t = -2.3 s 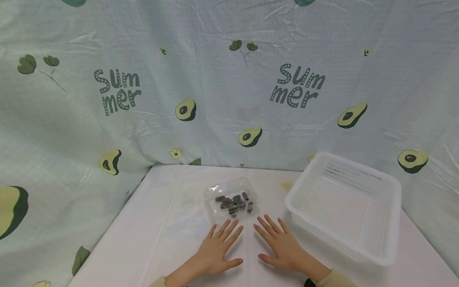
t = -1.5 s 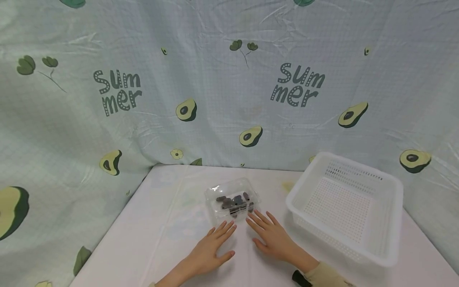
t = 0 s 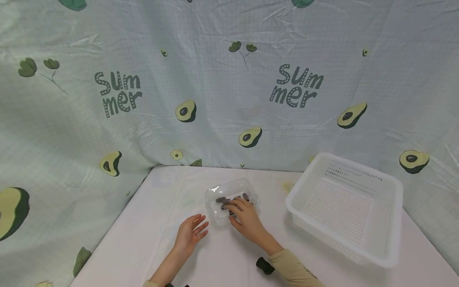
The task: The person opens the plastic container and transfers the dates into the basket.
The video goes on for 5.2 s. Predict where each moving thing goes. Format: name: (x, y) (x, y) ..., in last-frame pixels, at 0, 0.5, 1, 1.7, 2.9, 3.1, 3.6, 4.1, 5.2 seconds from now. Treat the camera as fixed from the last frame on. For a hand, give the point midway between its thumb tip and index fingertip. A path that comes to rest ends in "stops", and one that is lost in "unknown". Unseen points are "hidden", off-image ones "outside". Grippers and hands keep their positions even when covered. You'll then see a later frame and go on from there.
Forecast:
left hand: (197, 214) (203, 217) (209, 216) (210, 216) (213, 217) (213, 217) (212, 216) (211, 215) (209, 210)
right hand: (224, 212) (217, 215) (213, 217) (214, 219) (214, 217) (215, 217) (219, 214) (241, 207) (254, 204)

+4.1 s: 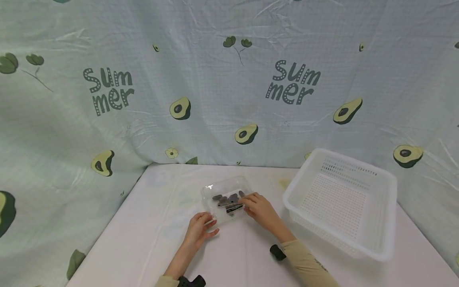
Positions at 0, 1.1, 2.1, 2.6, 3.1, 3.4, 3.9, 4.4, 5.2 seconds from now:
left hand: (207, 214) (205, 209) (204, 210) (204, 210) (204, 210) (204, 210) (204, 210) (202, 208) (213, 198)
right hand: (237, 206) (251, 202) (249, 201) (249, 200) (250, 199) (251, 195) (248, 190) (247, 185) (235, 194)

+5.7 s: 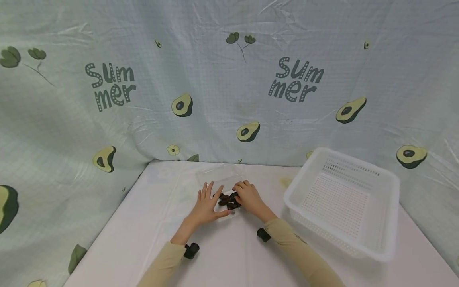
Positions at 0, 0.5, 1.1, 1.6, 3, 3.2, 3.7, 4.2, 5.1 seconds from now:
large dark date: (234, 195) (234, 195) (234, 195) (232, 197) (229, 197) (230, 196) (240, 194) (258, 188) (331, 175)
right hand: (231, 193) (229, 192) (228, 195) (230, 197) (227, 195) (229, 194) (240, 192) (260, 187) (327, 173)

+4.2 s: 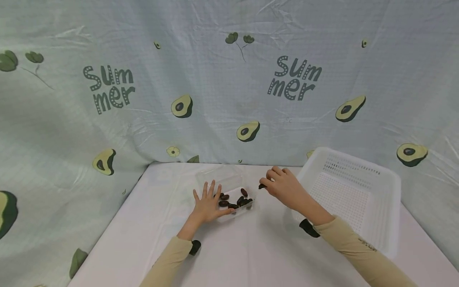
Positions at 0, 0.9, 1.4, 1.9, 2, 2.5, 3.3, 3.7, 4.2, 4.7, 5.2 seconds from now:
large dark date: (263, 186) (333, 170) (342, 164) (338, 171) (336, 172) (333, 174) (329, 188) stops
right hand: (263, 185) (328, 169) (339, 164) (335, 172) (333, 173) (331, 175) (328, 176) (316, 175) (288, 179) (253, 191) (235, 193)

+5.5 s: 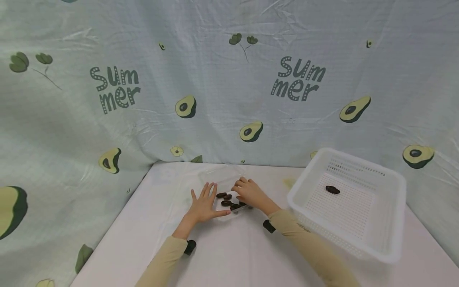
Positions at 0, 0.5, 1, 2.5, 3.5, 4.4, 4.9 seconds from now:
small dark date: (228, 197) (228, 197) (227, 196) (234, 195) (258, 187) (327, 176) (346, 171)
right hand: (232, 194) (226, 195) (222, 197) (230, 196) (255, 187) (321, 176) (342, 173)

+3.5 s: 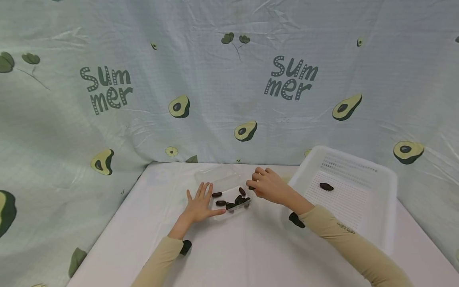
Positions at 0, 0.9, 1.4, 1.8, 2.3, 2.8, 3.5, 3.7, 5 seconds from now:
small dark date: (252, 187) (320, 176) (339, 171) (342, 170) (339, 176) (339, 177) (341, 183) stops
right hand: (249, 187) (314, 176) (335, 172) (339, 171) (336, 176) (336, 177) (335, 177) (335, 177) (314, 175)

